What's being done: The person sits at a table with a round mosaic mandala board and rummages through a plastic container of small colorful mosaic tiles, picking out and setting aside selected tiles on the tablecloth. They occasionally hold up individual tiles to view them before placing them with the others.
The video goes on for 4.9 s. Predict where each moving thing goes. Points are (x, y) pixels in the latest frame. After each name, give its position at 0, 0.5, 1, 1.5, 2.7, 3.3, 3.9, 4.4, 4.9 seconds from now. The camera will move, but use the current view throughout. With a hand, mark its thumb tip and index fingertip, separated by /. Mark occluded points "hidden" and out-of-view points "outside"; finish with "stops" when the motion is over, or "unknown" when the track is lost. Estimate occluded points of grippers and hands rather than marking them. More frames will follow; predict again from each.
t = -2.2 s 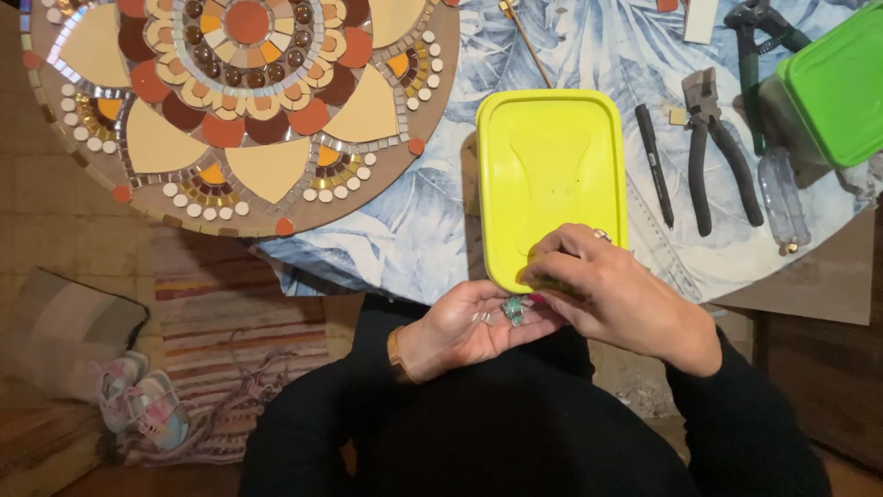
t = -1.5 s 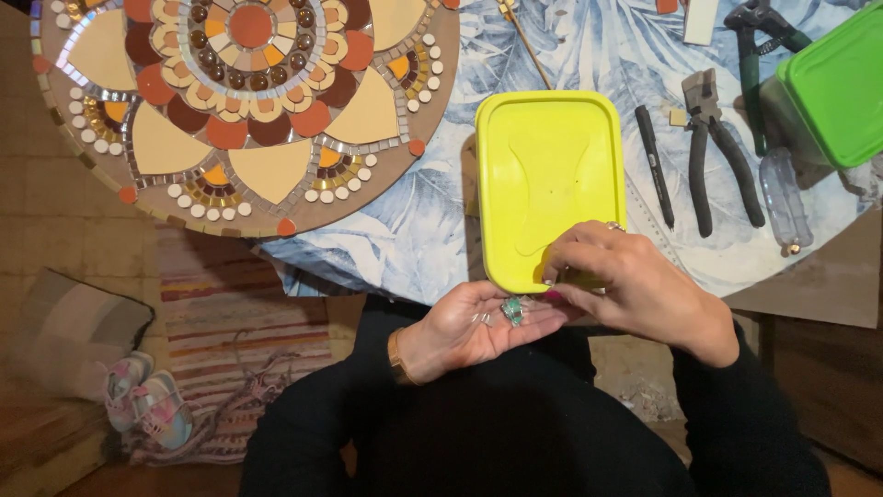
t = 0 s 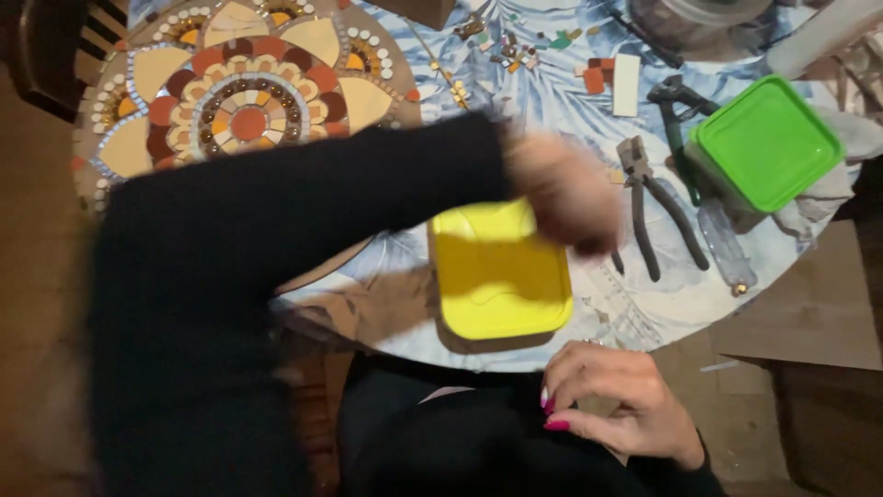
yellow-green plastic lid: (499, 262) (499, 262) (499, 262) (499, 262) (499, 262) (497, 243) (494, 241) (655, 184) (723, 220)
clear plastic container of colorful tiles: (498, 276) (498, 276) (498, 276) (498, 276) (498, 276) (498, 276) (489, 251) (496, 245) (497, 246)
left hand: (575, 240)/(574, 257) (814, 165)/(793, 167) (817, 175)/(806, 169) (538, 251)/(548, 221) (463, 327)/(470, 289) (477, 330)/(479, 270) (462, 316)/(428, 249) stops
right hand: (550, 425)/(561, 417) (565, 400)/(581, 402) (569, 371)/(581, 375) (524, 324)/(540, 281) (475, 330)/(483, 286) (491, 341)/(498, 287) (485, 345)/(492, 285) (709, 273)/(688, 233) (796, 296)/(804, 268)

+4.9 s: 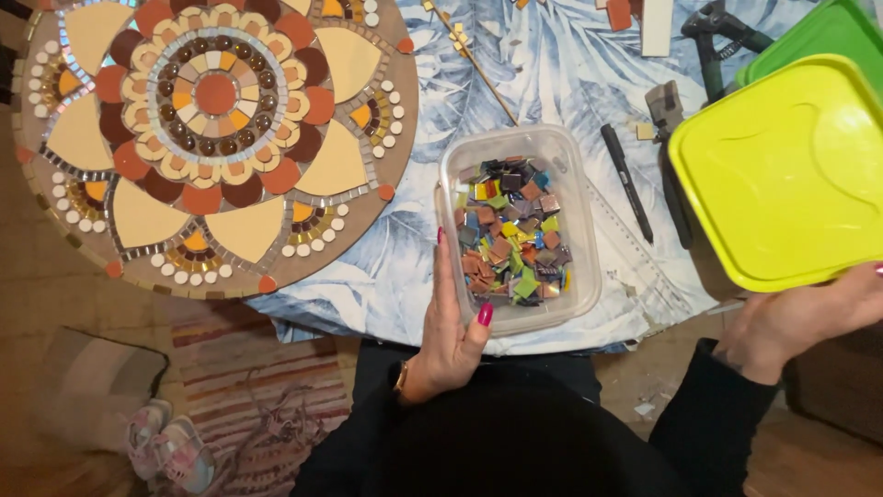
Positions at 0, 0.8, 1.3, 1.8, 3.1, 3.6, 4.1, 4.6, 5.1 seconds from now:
yellow-green plastic lid: (786, 174) (725, 206) stops
clear plastic container of colorful tiles: (519, 229) (518, 241) (521, 241) (510, 361) (512, 308) stops
left hand: (484, 312)/(444, 242) (452, 234)/(430, 263) (467, 166)/(478, 153) (415, 469)/(420, 383) (431, 347)/(428, 302) (418, 342)/(415, 300) (434, 352)/(423, 297) (428, 354)/(422, 300) (426, 352)/(420, 302)
right hand: outside (750, 273)/(766, 259) (609, 283)/(591, 247) (590, 299)/(564, 287) (582, 312)/(575, 293) (472, 356)/(440, 332) (579, 356)/(529, 333) (518, 334)/(462, 281) (491, 357)/(485, 345)

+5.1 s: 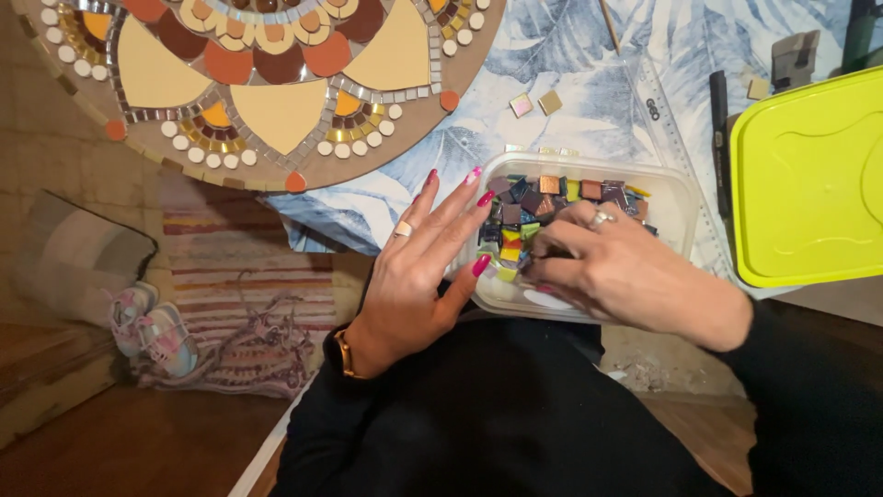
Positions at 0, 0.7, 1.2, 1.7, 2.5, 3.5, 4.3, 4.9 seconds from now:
iridescent gold square tile: hidden hidden (563, 233) (582, 208) (576, 208) (579, 202) (570, 68) (557, 75)
left hand: (483, 266)/(487, 207) (475, 272)/(489, 211) (543, 277)/(561, 212) (582, 257)/(593, 193) (571, 247)/(584, 185) (573, 243)/(582, 175) (558, 253)/(577, 213) (492, 217)/(513, 181)
right hand: (540, 286)/(535, 272) (540, 280)/(546, 267) (591, 235)/(583, 232) (601, 213)/(591, 201) (589, 225)/(583, 186) (583, 229)/(584, 184) (589, 62)/(578, 62) (713, 80)/(693, 50)

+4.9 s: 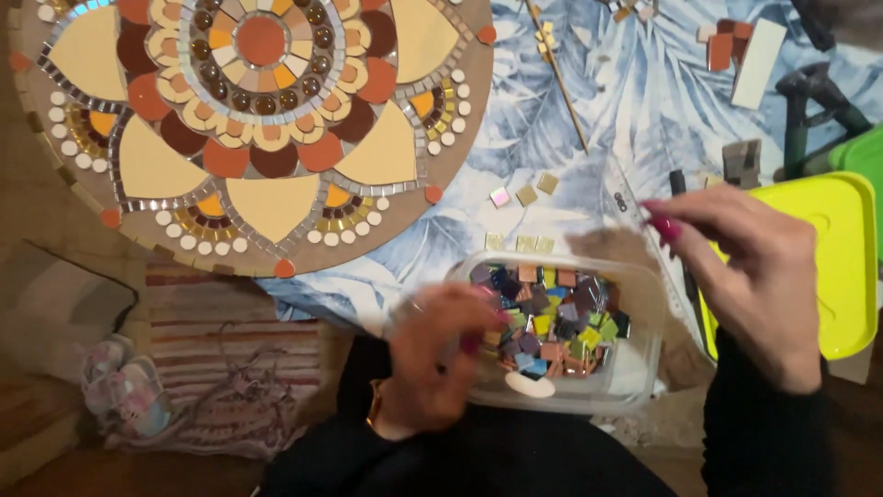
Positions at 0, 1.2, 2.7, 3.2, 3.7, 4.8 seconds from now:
clear plastic container of colorful tiles: (555, 331) (546, 358) (538, 343) (540, 345) (540, 349) (558, 348)
left hand: (480, 354)/(499, 325) (446, 353)/(450, 281) (451, 336)/(451, 275) (451, 335)/(449, 276) (453, 332)/(452, 275) (489, 371)/(484, 359)
right hand: (669, 235)/(651, 208) (496, 375)/(485, 350) (601, 400)/(574, 364) (547, 370)/(529, 333) (559, 333)/(546, 309) (582, 360)/(560, 333)

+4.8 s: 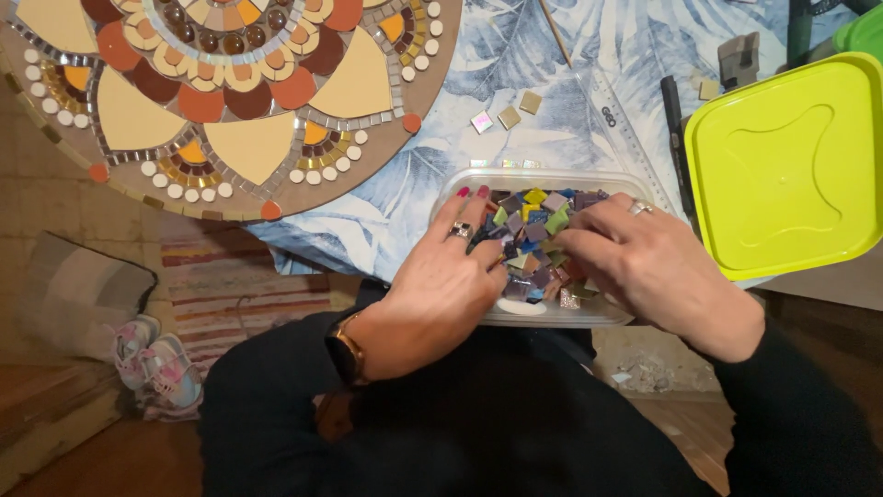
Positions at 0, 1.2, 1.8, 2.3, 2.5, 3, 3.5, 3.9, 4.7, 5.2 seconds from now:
clear plastic container of colorful tiles: (545, 247) (545, 247) (545, 247) (547, 245) (544, 250) (542, 251) (547, 266) (541, 289) stops
textured gold square tile: hidden hidden (526, 197) (597, 136) (564, 128) (545, 144) stops
left hand: (490, 279)/(484, 270) (544, 258)/(548, 187) (542, 217)/(545, 185) (462, 228)/(458, 142) (452, 260)/(464, 168) (445, 264)/(465, 160) (443, 250)/(450, 175) (441, 277)/(475, 235) (437, 290)/(459, 258) (441, 290)/(462, 263)
right hand: (588, 263)/(563, 235) (561, 228)/(555, 220) (563, 179)/(543, 200) (617, 116)/(617, 111) (584, 112)/(576, 108) (584, 102)/(574, 97) (710, 240)/(715, 222) (657, 274)/(670, 250) (509, 310)/(493, 298) (550, 305)/(529, 263)

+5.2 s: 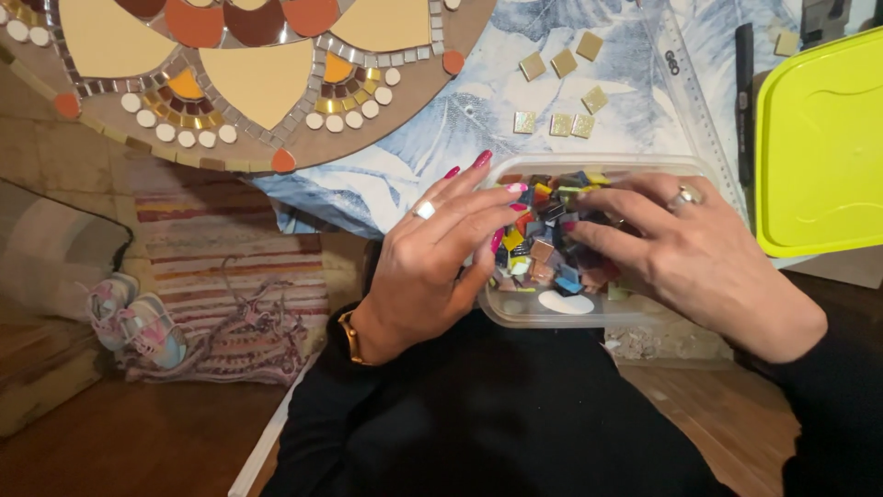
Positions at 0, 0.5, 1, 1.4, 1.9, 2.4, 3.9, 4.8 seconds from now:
iridescent gold square tile: hidden hidden hidden hidden hidden (669, 269) outside outside
left hand: (486, 247)/(515, 217) (487, 243)/(517, 214) (572, 243)/(563, 236) (565, 240)/(559, 235) (631, 266)/(624, 267) (639, 328)/(620, 302) (600, 244)/(601, 221) (533, 170)/(551, 137)
right hand: (594, 267)/(575, 222) (666, 239)/(645, 207) (672, 251)/(695, 248) (665, 246)/(685, 249) (664, 262)/(666, 241) (661, 248)/(644, 232) (645, 18)/(636, 11) (818, 111)/(825, 84)

